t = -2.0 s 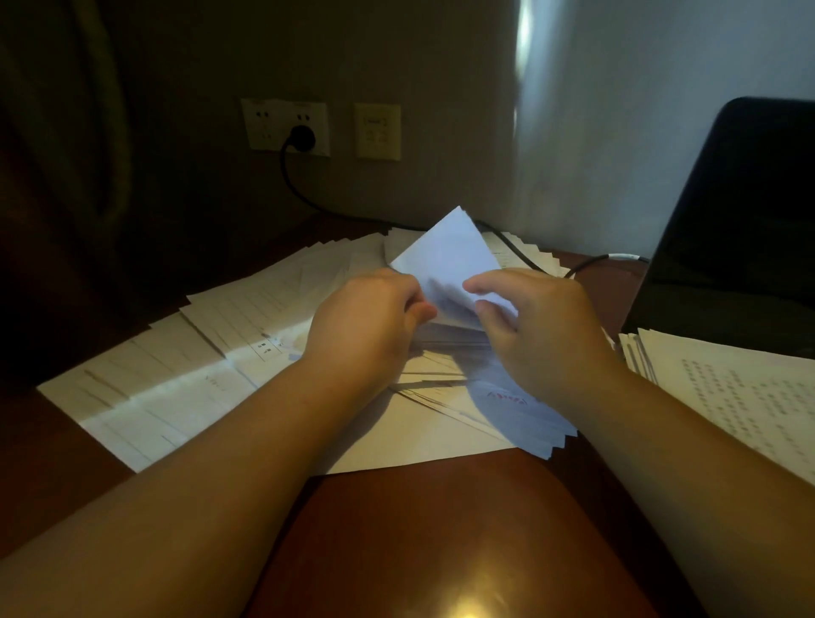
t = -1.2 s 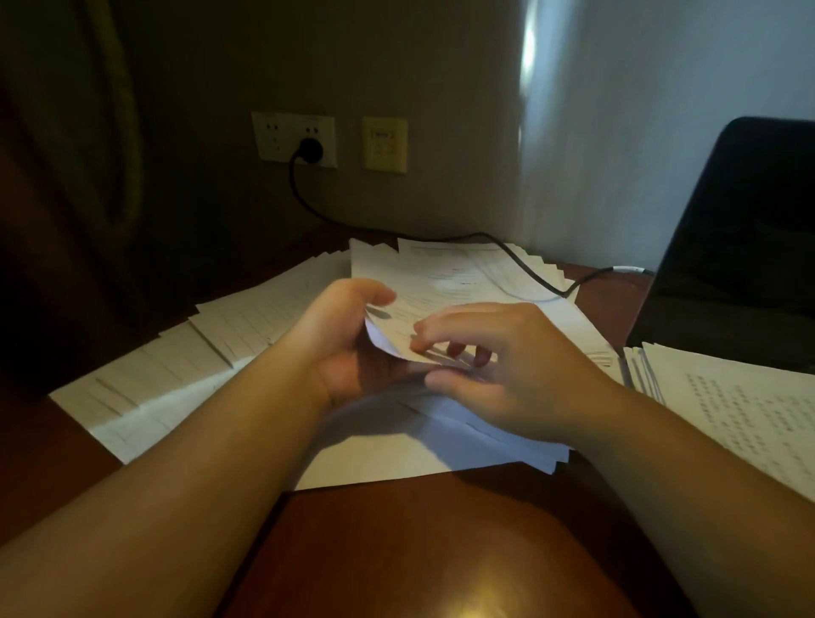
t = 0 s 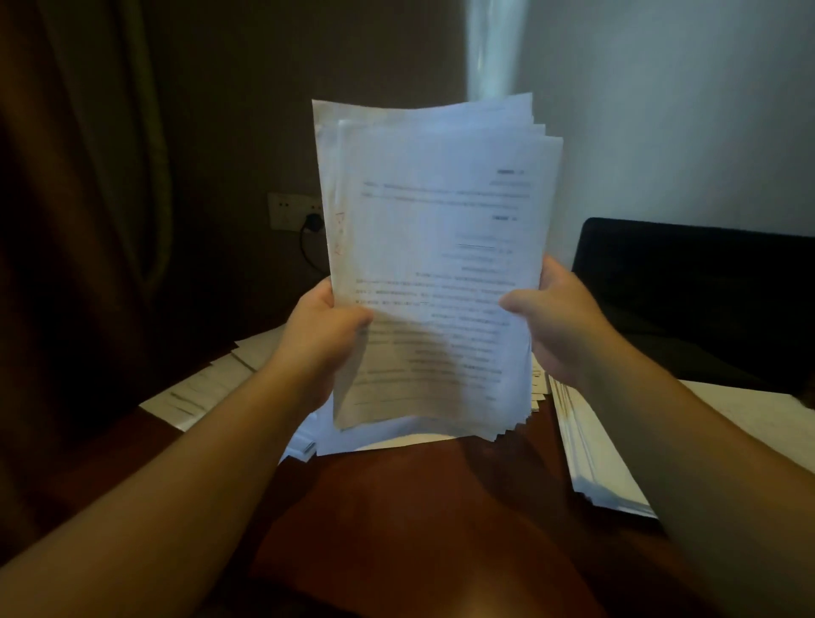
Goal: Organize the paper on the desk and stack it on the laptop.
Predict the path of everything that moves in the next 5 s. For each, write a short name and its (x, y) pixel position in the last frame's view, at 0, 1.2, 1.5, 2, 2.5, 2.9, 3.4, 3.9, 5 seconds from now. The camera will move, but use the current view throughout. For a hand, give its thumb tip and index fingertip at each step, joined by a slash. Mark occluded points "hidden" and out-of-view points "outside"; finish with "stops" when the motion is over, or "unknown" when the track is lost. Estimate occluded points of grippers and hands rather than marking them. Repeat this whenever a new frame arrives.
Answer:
thin bunch of printed text sheets: (436, 268) (576, 325) (691, 360) outside (768, 455) (759, 458) hidden hidden hidden
thick stack of printed papers: (713, 427) (713, 427) (713, 427) (713, 427) (709, 466) (706, 460) (621, 378) (563, 349) (552, 398)
left hand: (379, 305)/(374, 281) (464, 336)/(471, 302) (575, 324)/(572, 290) (597, 380)/(573, 335) (583, 403)/(577, 398) (608, 443)/(604, 430) (535, 389)/(546, 342) (440, 382)/(442, 322) (440, 417)/(421, 387)
right hand: (495, 302)/(492, 258) (641, 367)/(638, 351) (764, 418)/(741, 395) outside (784, 508)/(772, 496) (773, 500)/(748, 504) outside (747, 439)/(759, 416) (692, 497)/(708, 482)

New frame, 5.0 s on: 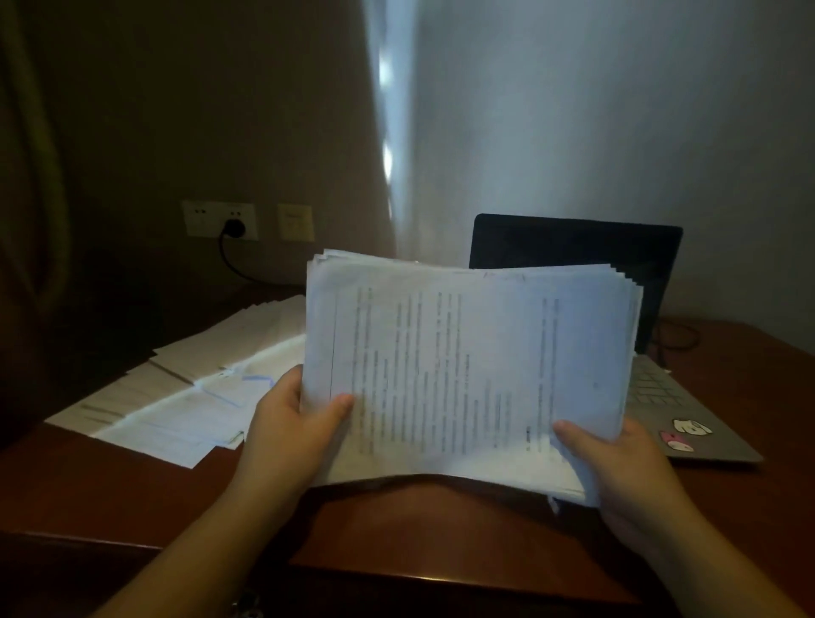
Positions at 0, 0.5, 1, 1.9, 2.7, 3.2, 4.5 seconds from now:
thick stack of printed papers: (465, 372) (422, 325) (411, 286) (423, 314) (427, 316) (420, 311) (435, 365)
left hand: (352, 386)/(335, 362) (384, 378)/(361, 348) (351, 308)/(346, 277) (356, 370)/(335, 334) (364, 314)/(344, 292) (353, 321)/(344, 293) (304, 334)/(300, 307)
right hand: (550, 422)/(560, 409) (462, 404)/(466, 389) (485, 335)/(485, 311) (463, 395)/(473, 371) (463, 403)/(466, 385) (506, 245)/(585, 155) (540, 382)/(542, 354)

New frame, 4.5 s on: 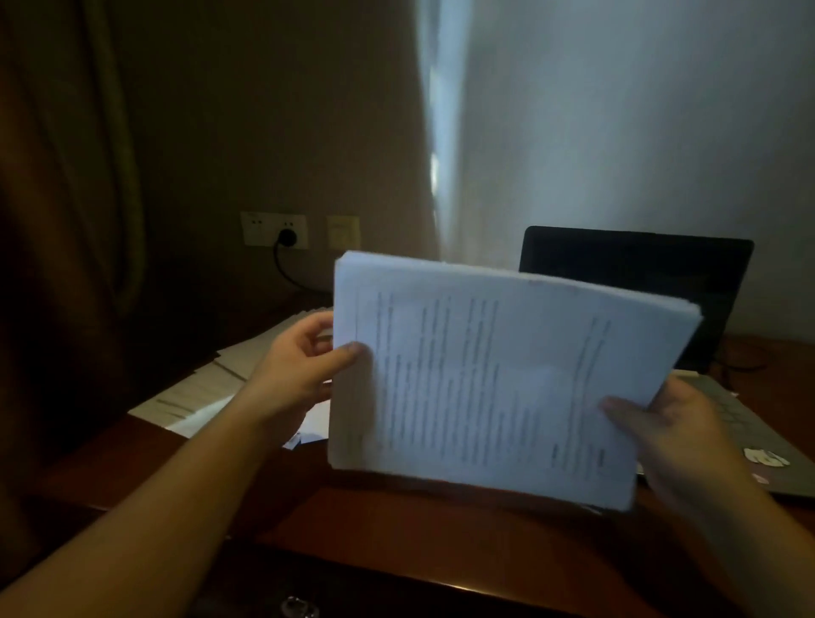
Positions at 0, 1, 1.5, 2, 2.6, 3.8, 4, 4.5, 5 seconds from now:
thick stack of printed papers: (497, 380) (485, 399) (500, 384) (621, 406) (635, 415) (518, 354) stops
left hand: (365, 343)/(358, 316) (374, 370)/(351, 334) (390, 377)/(370, 349) (527, 387)/(515, 372) (540, 392)/(515, 362) (383, 336)/(372, 309) (372, 328)/(360, 300) (358, 336)/(362, 319) (362, 337)/(364, 323)
right hand: (598, 401)/(601, 372) (574, 418)/(577, 387) (593, 395)/(593, 381) (695, 402)/(699, 384) (711, 417)/(730, 381) (424, 354)/(417, 311) (406, 350)/(397, 299) (384, 367)/(374, 341) (399, 344)/(396, 353)

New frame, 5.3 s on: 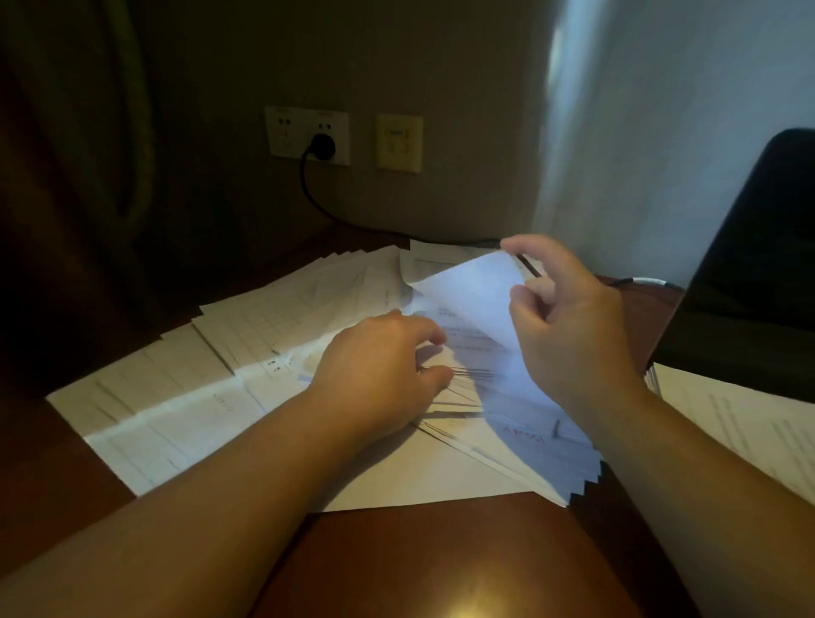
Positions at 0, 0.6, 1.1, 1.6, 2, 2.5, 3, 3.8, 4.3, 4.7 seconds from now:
bunch of sheets with printed table: (474, 291) (462, 283) (461, 298) (471, 274) (471, 274) (457, 287) (469, 280) (456, 283) (460, 274) (422, 314)
left hand: (451, 360)/(449, 328) (427, 326)/(429, 325) (431, 302)/(425, 273) (450, 360)/(443, 322) (446, 360)/(449, 345) (428, 319)/(428, 325) (444, 340)/(438, 306) (437, 315)/(436, 326) (392, 250)/(396, 266) (392, 317)/(410, 314)
right hand: (519, 282)/(502, 245) (484, 313)/(459, 293) (479, 320)/(463, 322) (504, 294)/(494, 265) (510, 286)/(502, 256) (492, 305)/(464, 302) (496, 304)/(478, 239) (473, 311)/(460, 286) (484, 299)/(484, 211) (419, 351)/(403, 280)

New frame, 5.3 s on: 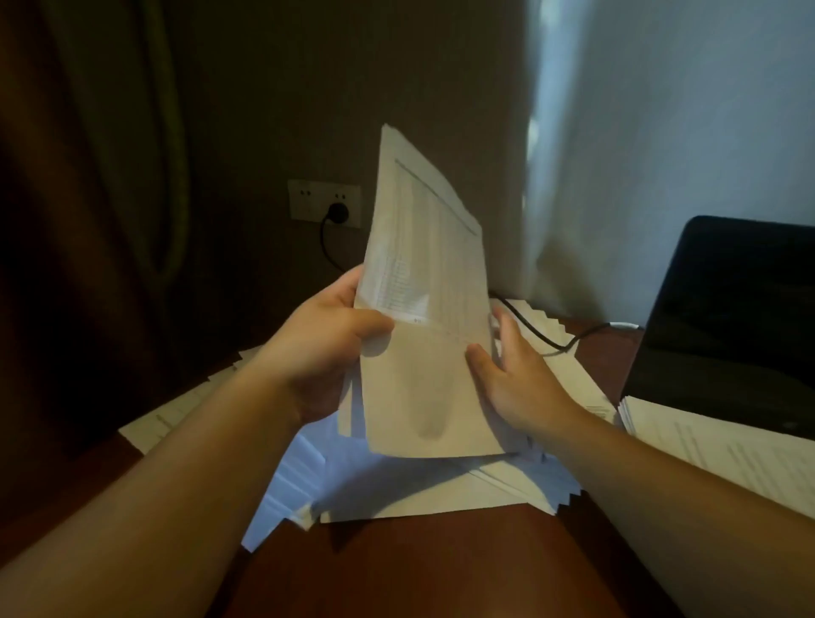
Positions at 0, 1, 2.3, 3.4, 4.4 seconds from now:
bunch of sheets with printed table: (427, 306) (430, 248) (624, 401) outside outside
left hand: (404, 325)/(417, 269) (351, 296)/(338, 265) (497, 400)/(487, 338) outside/(725, 497) outside/(767, 557)
right hand: (465, 340)/(475, 302) (504, 303)/(505, 277) (765, 497)/(773, 422) outside outside

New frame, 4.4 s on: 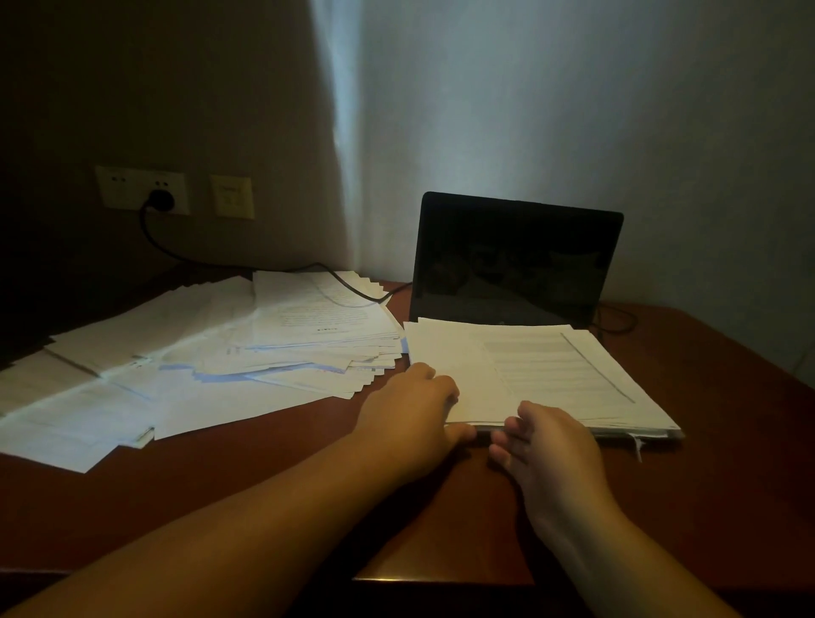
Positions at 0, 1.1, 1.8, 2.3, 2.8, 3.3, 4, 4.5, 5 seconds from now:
bunch of sheets with printed table: (535, 376) (441, 331) stops
bunch of white paper sheets: (312, 310) (312, 310) (312, 310) (300, 307) (303, 284) (296, 290) (290, 292) (297, 283) (287, 305)
left hand: (476, 422)/(459, 384) (300, 320)/(284, 262) (284, 338)/(281, 314) (276, 302)/(276, 307) (296, 342)/(284, 313) (281, 332)/(284, 328) (281, 297)/(261, 277) (285, 339)/(281, 324) (273, 308)/(278, 314)
right hand: (518, 408)/(511, 407) (328, 304)/(338, 247) (291, 340)/(291, 328) (306, 332)/(279, 296) (331, 296)/(319, 301) (313, 317)/(302, 303) (315, 309)/(295, 291) (319, 306)/(307, 293) (306, 329)/(292, 314)

